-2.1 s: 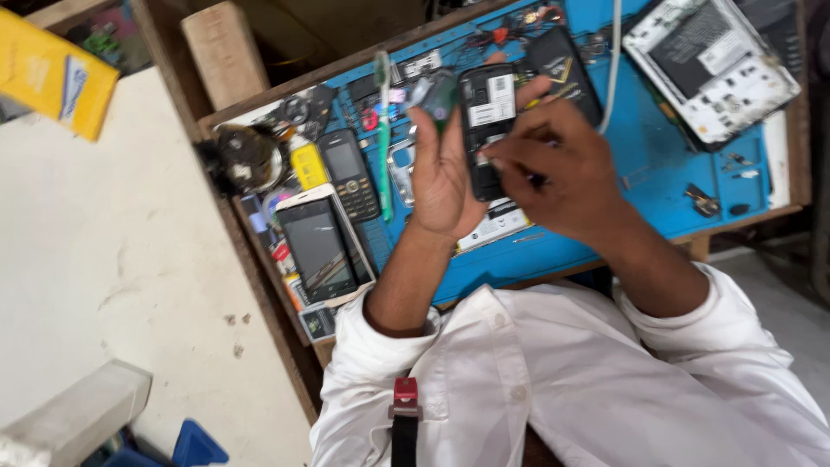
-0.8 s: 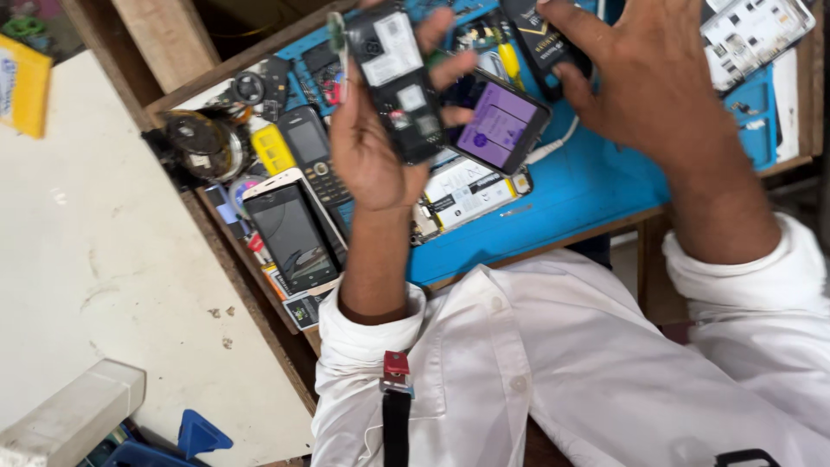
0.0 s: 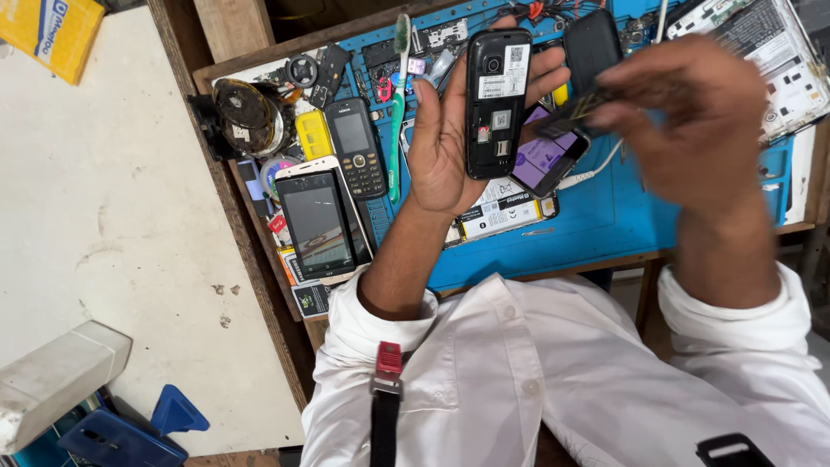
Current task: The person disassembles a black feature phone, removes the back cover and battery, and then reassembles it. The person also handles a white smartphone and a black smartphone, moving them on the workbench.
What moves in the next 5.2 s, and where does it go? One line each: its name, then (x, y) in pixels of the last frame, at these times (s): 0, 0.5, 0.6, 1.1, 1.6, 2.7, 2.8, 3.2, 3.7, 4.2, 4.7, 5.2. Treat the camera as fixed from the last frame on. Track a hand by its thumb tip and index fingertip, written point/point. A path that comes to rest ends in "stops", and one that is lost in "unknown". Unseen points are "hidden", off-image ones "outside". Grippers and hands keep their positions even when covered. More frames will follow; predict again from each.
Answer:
black feature phone: (497, 104) (492, 105) (490, 102) (479, 89) (465, 97) (470, 106) (473, 103) (485, 101) (516, 122) (535, 65) (530, 72) (501, 61)
black phone battery: (571, 114) (492, 141) (490, 138) (486, 133) (474, 130) hidden hidden hidden hidden hidden hidden hidden
black phone back cover: (594, 49) (594, 49) (594, 49) (594, 49) (607, 66) (461, 106) (464, 103) (489, 103) (512, 130) hidden hidden hidden
white charging cable: (612, 156) (612, 156) (612, 156) (612, 156) (612, 156) (612, 156) (612, 156) (612, 156) (612, 156) (612, 156) (612, 156) (655, 69)
left hand: (409, 87)/(501, 35) (437, 93)/(481, 29) (442, 90)/(486, 30) (487, 81)/(470, 15) (418, 77)/(455, 16) (470, 88)/(457, 10) (474, 89)/(463, 10) (466, 82)/(475, 34) (532, 137)/(509, 71) (537, 114)/(530, 90) (525, 101)/(523, 90) (506, 94)/(485, 34)
right hand: (595, 102)/(613, 78) (496, 141)/(495, 106) (492, 136)/(491, 97) (472, 188)/(484, 106) (600, 99)/(639, 23) (496, 176)/(487, 115) (488, 172)/(502, 107) (516, 152)/(522, 126) (572, 118)/(527, 143) (588, 103)/(552, 98) (596, 101)/(577, 88) (576, 193)/(575, 177)

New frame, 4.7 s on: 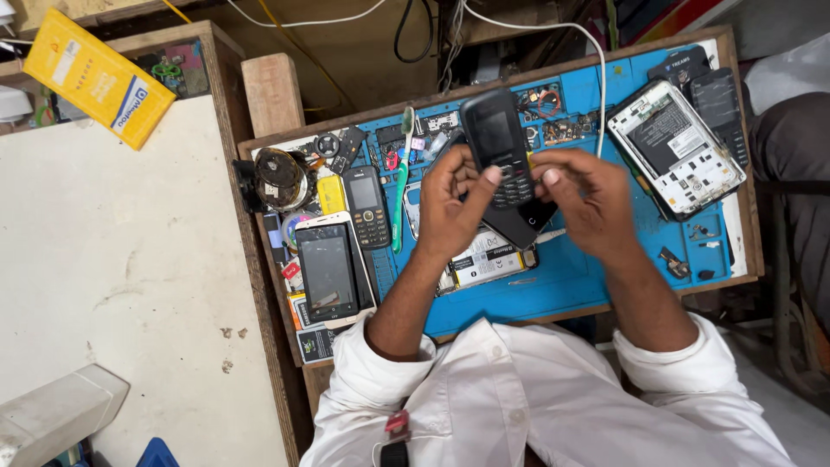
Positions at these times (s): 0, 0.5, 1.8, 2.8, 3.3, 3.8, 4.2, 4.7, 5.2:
black feature phone: (498, 148) (477, 141) (530, 259) (485, 195) (444, 99) (444, 104) (439, 104) (436, 101) (473, 114)
white charging cable: (603, 104) (589, 154) (598, 129) (625, 108) (617, 90) (622, 76) (608, 70) (595, 65) (586, 65)
left hand: (495, 168)/(493, 161) (482, 164)/(465, 124) (520, 290)/(542, 257) (481, 220)/(471, 163) (427, 117)/(411, 84) (426, 112)/(431, 85) (432, 116)/(409, 83) (460, 127)/(366, 73) (477, 154)/(402, 73)
right hand: (547, 169)/(533, 161) (543, 247)/(540, 233) (535, 252)/(537, 231) (573, 201)/(573, 193) (559, 141)/(578, 130) (498, 151)/(511, 149) (493, 158)/(503, 147) (507, 149)/(511, 147) (510, 148)/(508, 111)

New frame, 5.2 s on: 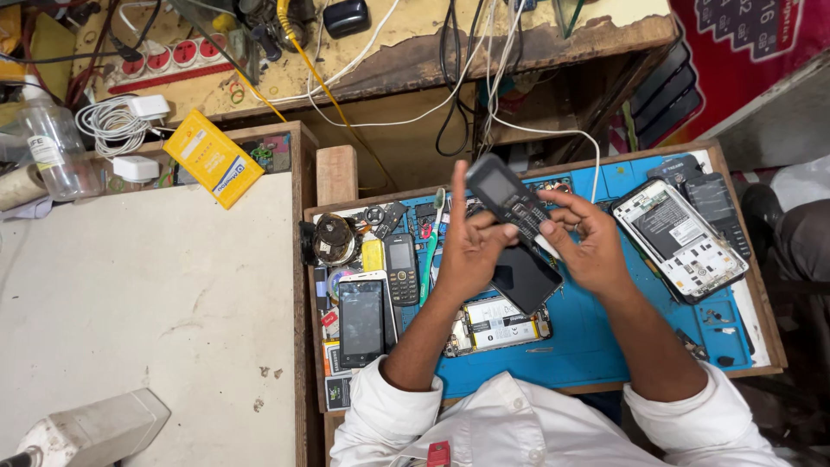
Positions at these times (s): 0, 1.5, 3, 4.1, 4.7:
black feature phone: (510, 198) (639, 155) (628, 158) (615, 153) (618, 154)
large black smartphone: (519, 272) (525, 271) (497, 270) stops
white charging cable: (597, 166) (607, 170) (604, 137) (583, 157) (588, 161)
left hand: (511, 227)/(456, 166) (531, 245)/(526, 218) (424, 249)/(414, 229) (232, 324)/(225, 316) (347, 246)/(295, 209)
right hand: (540, 227)/(538, 200) (651, 174)/(626, 165) (636, 178)/(615, 167) (627, 183)/(612, 180) (628, 179)/(611, 181)

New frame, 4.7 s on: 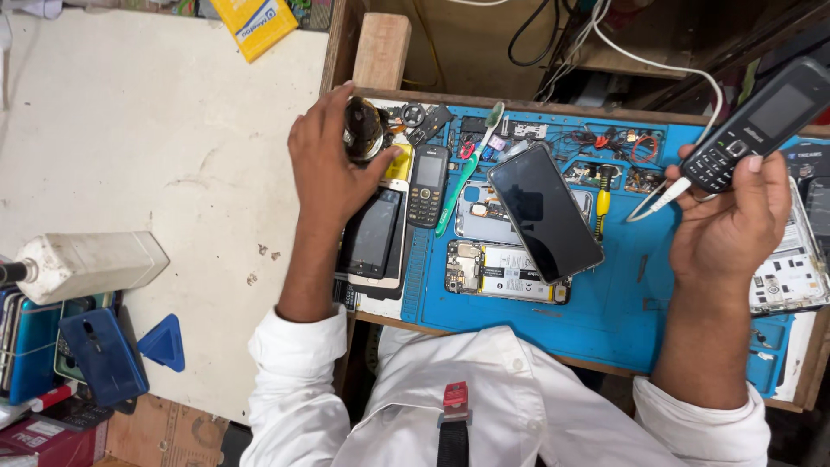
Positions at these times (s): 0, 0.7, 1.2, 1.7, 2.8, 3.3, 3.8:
black feature phone: (757, 125) (759, 136) (741, 145) (743, 145) (720, 151) stops
white charging cable: (712, 123) (763, 83) (765, 75) (762, 80) (717, 105) (716, 104) (721, 99)
left hand: (392, 149)/(345, 87) (405, 139)/(368, 93) (293, 113)/(281, 103) (310, 119)/(296, 107) (307, 126)/(298, 113) stops
right hand: (754, 160)/(729, 156) (754, 162)/(740, 139) (729, 184)/(728, 144) (727, 185)/(726, 145) (707, 188)/(703, 149) stops

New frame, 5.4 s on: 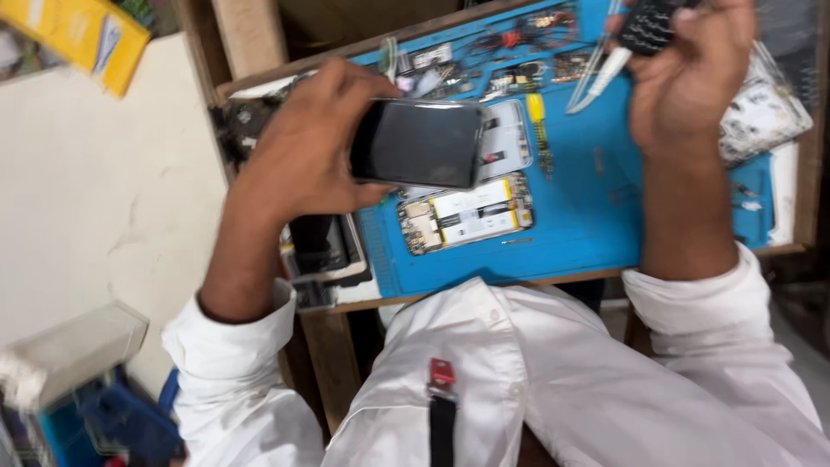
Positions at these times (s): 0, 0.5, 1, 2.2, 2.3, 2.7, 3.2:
black feature phone: (652, 19) (658, 32) (662, 41) (654, 51) (653, 51) (659, 41) (648, 58)
large black smartphone: (412, 143) (182, 318) (171, 304) (183, 311) stops
white charging cable: (591, 71) (602, 69) (611, 67) (613, 73) (614, 74) (599, 77) (596, 87)
white and black smartphone stack: (324, 246) (324, 246) (324, 246) (310, 231) (309, 228) (339, 209) (332, 195)
left hand: (377, 190)/(388, 95) (209, 314)/(154, 334) (217, 281)/(135, 289) (335, 235)/(275, 181) (336, 237)/(280, 181) (372, 219)/(303, 167) (367, 207)/(304, 157)

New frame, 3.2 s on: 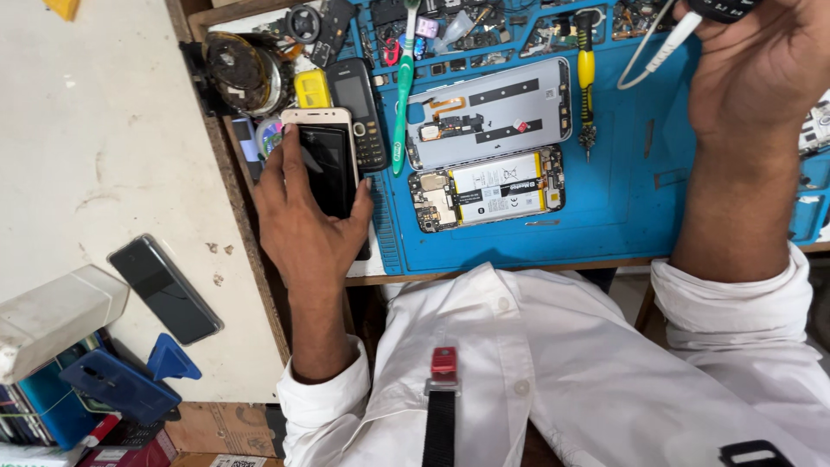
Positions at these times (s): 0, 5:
black feature phone: (720, 6) (694, 22)
white charging cable: (646, 42) (649, 72)
white and black smartphone stack: (324, 171) (336, 205)
left hand: (365, 184)/(288, 126) (561, 245)/(583, 184)
right hand: outside (749, 2)/outside

